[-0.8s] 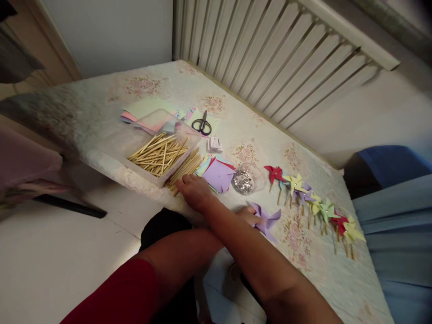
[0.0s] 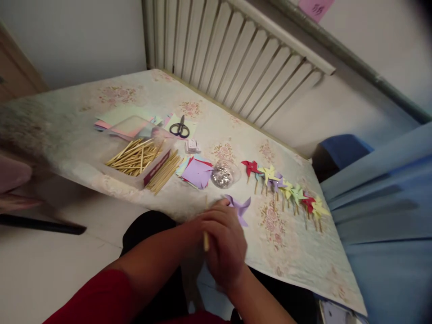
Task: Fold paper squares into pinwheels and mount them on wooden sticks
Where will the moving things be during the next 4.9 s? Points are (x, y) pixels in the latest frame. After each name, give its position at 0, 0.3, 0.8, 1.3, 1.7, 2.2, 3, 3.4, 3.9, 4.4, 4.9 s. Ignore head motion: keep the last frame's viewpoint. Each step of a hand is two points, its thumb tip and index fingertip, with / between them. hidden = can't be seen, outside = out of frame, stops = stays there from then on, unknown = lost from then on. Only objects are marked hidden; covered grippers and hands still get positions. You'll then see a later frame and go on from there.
wooden stick: (207, 240) (265, 237) (282, 261) (315, 281) (322, 265) (321, 267) (320, 267) (317, 261) (315, 260) (315, 261) (313, 265)
right hand: (207, 233)/(197, 230) (268, 240)/(263, 235) (289, 240)/(288, 227) (319, 260)/(309, 246) (323, 264)/(317, 264) (324, 267)/(319, 267) (324, 265)/(319, 271) (320, 263)/(312, 258) (318, 261)/(309, 256) stops

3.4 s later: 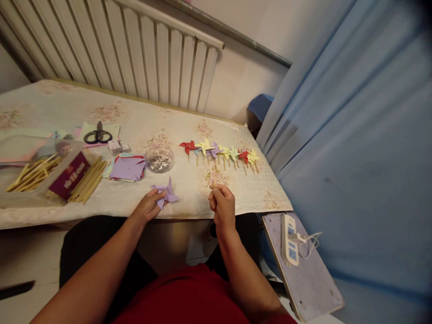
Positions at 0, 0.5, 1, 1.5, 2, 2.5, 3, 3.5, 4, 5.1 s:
wooden stick: (213, 188) (213, 188) (214, 189) (213, 192) (215, 207) (214, 213) (213, 215) (215, 215) (216, 215) (213, 216)
right hand: (213, 188)/(212, 188) (213, 188)/(211, 188) (213, 190)/(211, 189) (213, 190)/(211, 189) (214, 191)/(212, 189) (213, 190)/(212, 189) (212, 192)/(212, 189) (214, 190)/(212, 190) (216, 190)/(213, 191) (206, 194)/(207, 195)

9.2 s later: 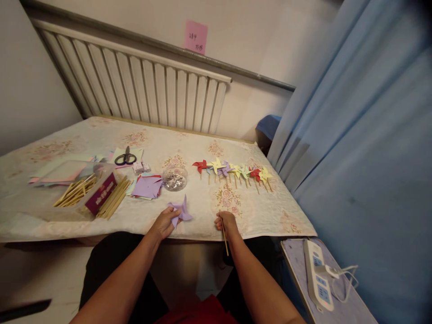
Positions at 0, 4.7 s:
wooden stick: (225, 237) (226, 223)

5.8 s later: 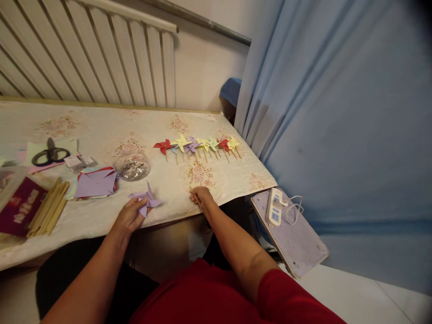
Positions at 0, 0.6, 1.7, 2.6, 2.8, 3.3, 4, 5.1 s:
purple paper pinwheel: (146, 200) (147, 200) (147, 201) (151, 217) (147, 224) (142, 232) (132, 237) (133, 237)
wooden stick: (199, 203) (200, 207) (200, 212) (180, 224) (167, 219) (153, 226) (141, 231) (141, 232)
left hand: (150, 200)/(146, 196) (150, 200)/(145, 197) (149, 201)/(145, 197) (149, 217)/(150, 218) (151, 223)/(147, 228) (147, 232)/(143, 232) (140, 229)/(134, 234) (139, 232)/(133, 235)
right hand: (191, 192)/(191, 192) (191, 194)/(192, 192) (190, 194)/(193, 194) (170, 213)/(172, 207) (162, 221)/(164, 217) (152, 231)/(156, 227) (142, 237)/(146, 234) (142, 238)/(147, 234)

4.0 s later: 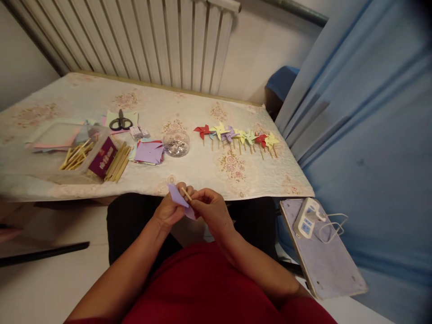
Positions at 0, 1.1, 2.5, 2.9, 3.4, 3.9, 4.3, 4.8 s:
purple paper pinwheel: (180, 200) (180, 200) (181, 197) (182, 197) (180, 200) (182, 199) (190, 195) (184, 184)
wooden stick: (188, 197) (187, 198) (188, 197) (189, 198) (187, 199) (191, 201) (205, 221) (195, 200)
left hand: (188, 195)/(180, 198) (186, 197)/(178, 198) (187, 197)/(180, 197) (187, 195)/(182, 194) (188, 195)/(182, 196) (189, 197)/(182, 195) (192, 194)/(189, 193) (186, 182)/(183, 181)

